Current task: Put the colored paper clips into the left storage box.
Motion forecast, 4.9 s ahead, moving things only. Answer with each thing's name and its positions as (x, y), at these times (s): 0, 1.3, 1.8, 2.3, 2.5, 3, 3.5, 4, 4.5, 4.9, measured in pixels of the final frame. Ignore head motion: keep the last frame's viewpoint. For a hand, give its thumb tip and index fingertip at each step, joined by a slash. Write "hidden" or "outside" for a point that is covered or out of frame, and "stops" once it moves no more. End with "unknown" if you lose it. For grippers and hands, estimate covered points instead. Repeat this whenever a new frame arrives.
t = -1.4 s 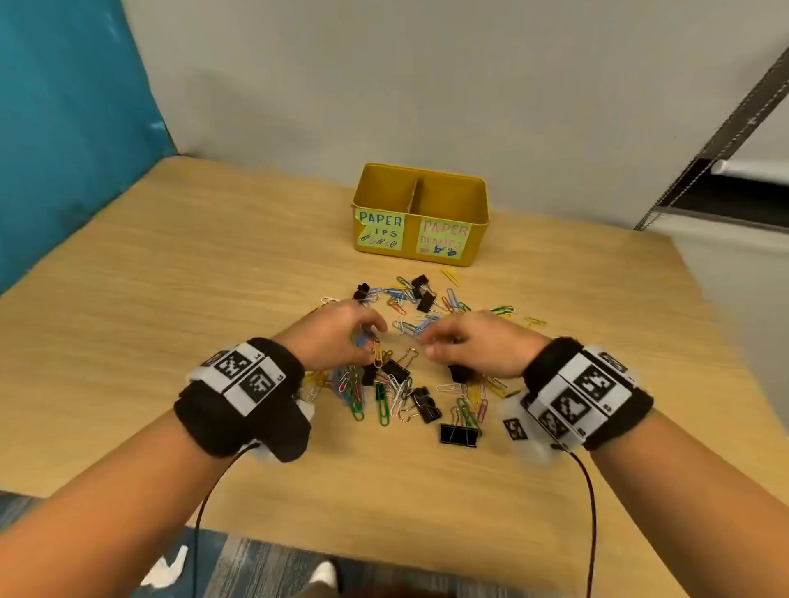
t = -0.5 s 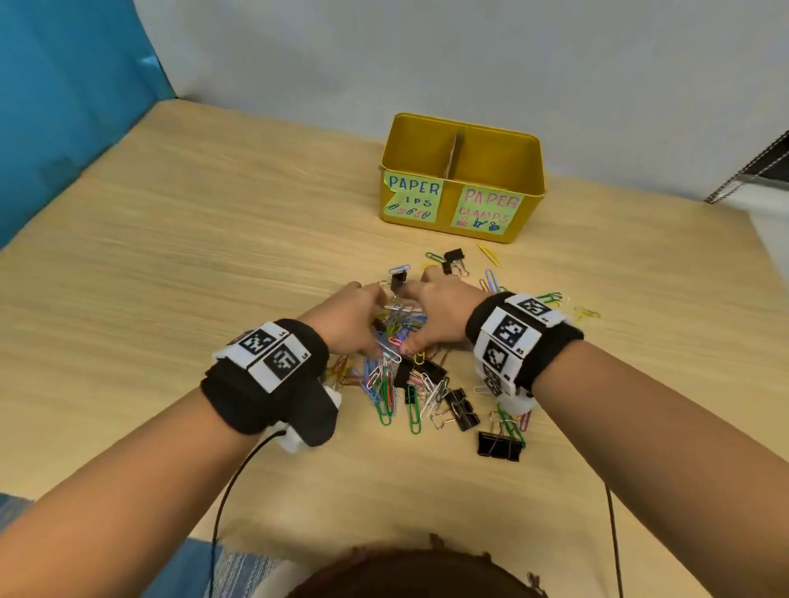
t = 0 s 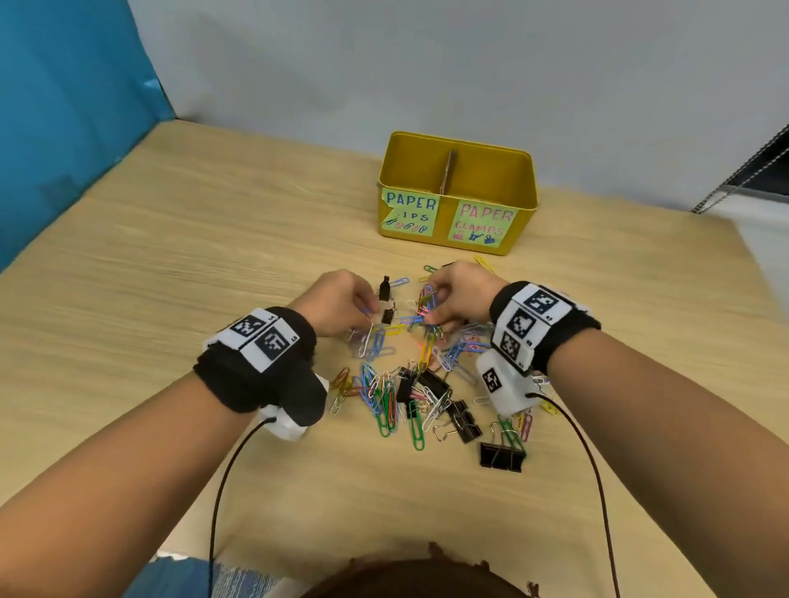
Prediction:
bunch of mostly blue paper clips: hidden hidden hidden hidden hidden hidden (429, 340) (408, 354) (393, 345) (401, 333)
black binder clip: (385, 290) (390, 278) (372, 267) stops
small black binder clip: (387, 316) (387, 316) (387, 316) (372, 317) (390, 283) (427, 285) (399, 279) stops
black binder clip: hidden hidden hidden hidden hidden hidden hidden (427, 376) (402, 345) (418, 333)
left hand: (363, 322)/(377, 313) (397, 301)/(408, 279) (352, 288)/(360, 273) (332, 314)/(361, 298) (350, 345)/(375, 332) (396, 310)/(425, 291) (389, 321)/(414, 291) (377, 414)/(400, 331) (378, 364)/(378, 336) (371, 340)/(373, 328)
right hand: (429, 324)/(423, 305) (441, 270)/(411, 266) (411, 285)/(388, 293) (407, 299)/(380, 308) (418, 280)/(391, 287) (461, 266)/(438, 273) (441, 288)/(427, 296) (440, 376)/(423, 316) (426, 346)/(418, 326) (451, 328)/(441, 315)

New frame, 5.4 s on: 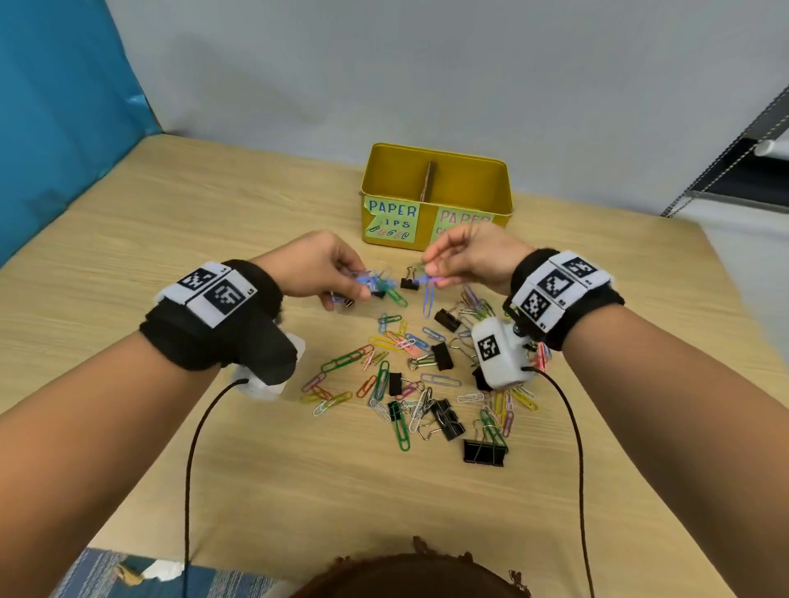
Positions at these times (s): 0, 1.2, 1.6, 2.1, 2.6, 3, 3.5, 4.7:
black binder clip: (441, 356) hidden (423, 312) (411, 303) stops
small black binder clip: (394, 411) (394, 411) (394, 411) (394, 411) (394, 411) (394, 411) (394, 411) (421, 410)
left hand: (369, 295)/(372, 285) (376, 342)/(408, 319) (385, 333)/(422, 312) (364, 350)/(404, 315) (380, 304)/(393, 283) (363, 342)/(384, 340) (383, 385)/(409, 366) (401, 413)/(429, 363)
right hand: (432, 269)/(426, 260) (438, 355)/(442, 338) (437, 315)/(432, 309) (433, 285)/(429, 290) (451, 287)/(442, 288) (468, 299)/(457, 301) (430, 341)/(402, 343) (438, 385)/(427, 376)

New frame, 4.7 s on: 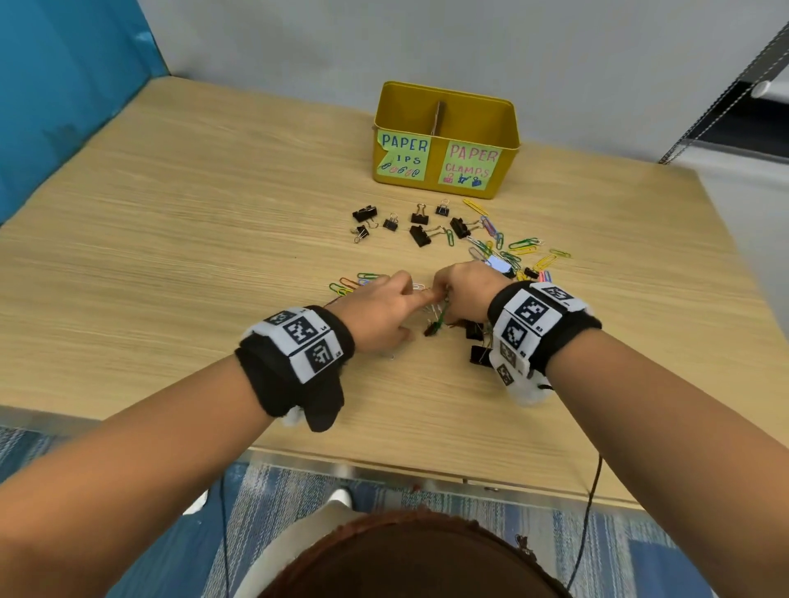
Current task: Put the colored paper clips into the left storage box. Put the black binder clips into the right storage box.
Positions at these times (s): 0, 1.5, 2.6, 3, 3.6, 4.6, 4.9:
bunch of colored paper clips: hidden (381, 298) (388, 287) (390, 281) (419, 87) hidden hidden
small black binder clip: (433, 328) (425, 372) stops
left hand: (414, 332)/(439, 290) (344, 329)/(319, 306) (380, 313)/(378, 266) (367, 285)/(376, 280) (396, 92)/(401, 88) (364, 306)/(391, 264) (377, 303)/(395, 271)
right hand: (447, 311)/(436, 305) (449, 304)/(438, 300) (396, 313)/(396, 268) (412, 280)/(407, 274) (425, 93)/(427, 86) (422, 281)/(417, 263) (408, 309)/(411, 274)

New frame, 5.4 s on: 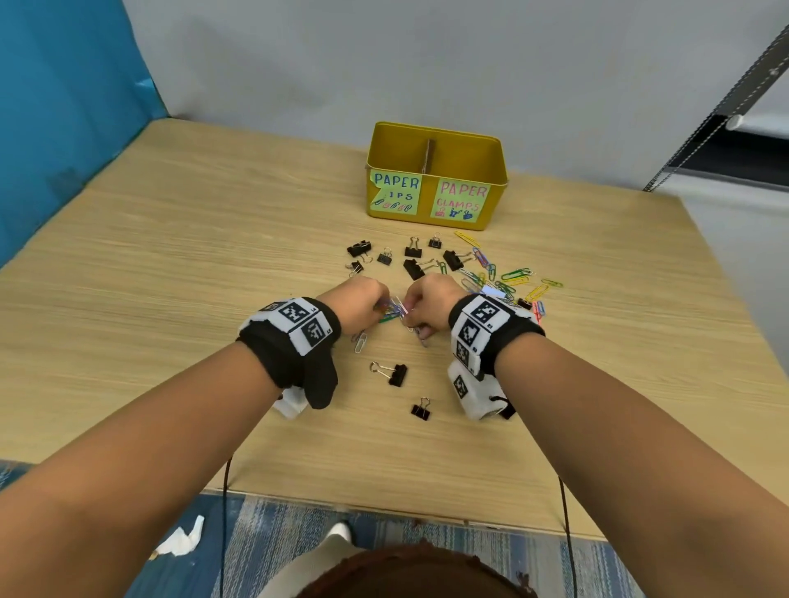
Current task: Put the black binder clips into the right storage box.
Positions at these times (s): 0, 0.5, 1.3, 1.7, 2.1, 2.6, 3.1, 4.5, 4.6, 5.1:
bunch of colored paper clips: (396, 309) (407, 167) hidden hidden hidden hidden hidden hidden hidden hidden
small bunch of colored paper clips: hidden (379, 314) (379, 314) (377, 311) (377, 318) (379, 315) (392, 305) (405, 115) (404, 141) hidden
left hand: (381, 309)/(384, 305) (385, 192)/(383, 184) (375, 250)/(394, 252) (362, 330)/(362, 310) (368, 331)/(357, 327) (361, 321)/(355, 315) (365, 308)/(363, 307) (383, 120)/(387, 124) (379, 127)/(383, 125) (422, 257)/(454, 248)
right hand: (406, 323)/(406, 315) (418, 163)/(427, 152) (408, 218)/(399, 225) (390, 313)/(389, 295) (387, 318)/(391, 307) (390, 320)/(392, 308) (399, 318)/(402, 307) (422, 120)/(413, 117) (426, 125)/(411, 125) (499, 263)/(499, 265)

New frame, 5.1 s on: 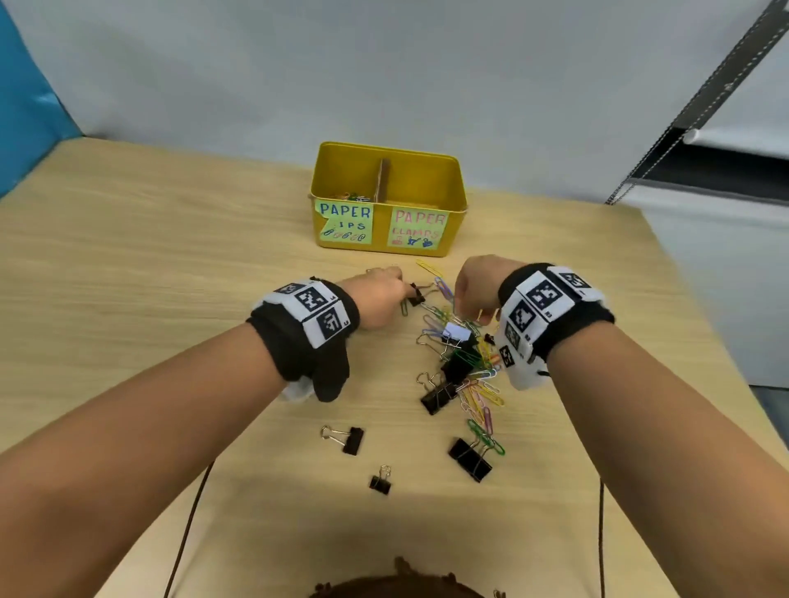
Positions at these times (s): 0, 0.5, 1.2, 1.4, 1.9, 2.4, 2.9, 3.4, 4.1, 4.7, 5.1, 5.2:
light blue binder clip: (456, 333) (410, 381) (367, 404) (375, 418) stops
large black binder clip: (459, 366) (459, 366) (459, 366) (459, 366) (455, 405) (426, 400) (406, 404) (406, 404) (410, 402) (410, 441) stops
left hand: (382, 304)/(418, 290) (404, 369)/(442, 346) (370, 402)/(387, 377) (386, 413)/(413, 364) (438, 423)/(468, 372) (425, 424)/(466, 392) (447, 392)/(470, 350) (415, 373)/(453, 384) (395, 371)/(421, 373) (435, 375)/(434, 383) (414, 355)/(405, 318) (428, 357)/(408, 322)
right hand: (468, 310)/(468, 309) (460, 363)/(453, 362) (433, 345)/(402, 347) (426, 349)/(410, 351) (459, 362)/(431, 371) (476, 388)/(472, 373) (513, 345)/(488, 343) (492, 383)/(491, 371) (446, 376)/(467, 359) (462, 323)/(451, 309) (481, 314)/(451, 297) (474, 316)/(441, 289)

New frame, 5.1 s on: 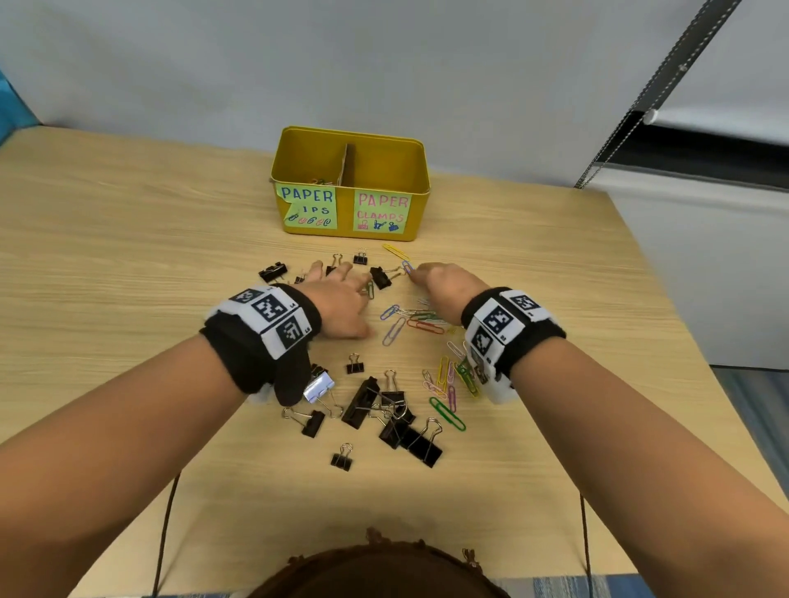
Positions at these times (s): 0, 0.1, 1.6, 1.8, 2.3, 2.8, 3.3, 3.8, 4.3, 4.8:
bunch of colored paper clips: hidden hidden (431, 326) (427, 329) (444, 337) (443, 329) (399, 165) (322, 173) hidden hidden
left hand: (372, 328)/(367, 294) (387, 330)/(370, 298) (392, 365)/(398, 329) (409, 359)/(410, 320) (425, 374)/(433, 315) (413, 341)/(423, 333) (357, 183)/(357, 159) (294, 150)/(305, 132) (404, 283)/(433, 277) (411, 389)/(419, 316)
right hand: (439, 287)/(412, 273) (433, 290)/(402, 266) (457, 401)/(441, 412) (457, 356)/(439, 362) (444, 374)/(456, 313) (449, 336)/(441, 319) (413, 159)/(415, 138) (338, 135)/(324, 131) (476, 276)/(460, 277) (436, 391)/(444, 319)

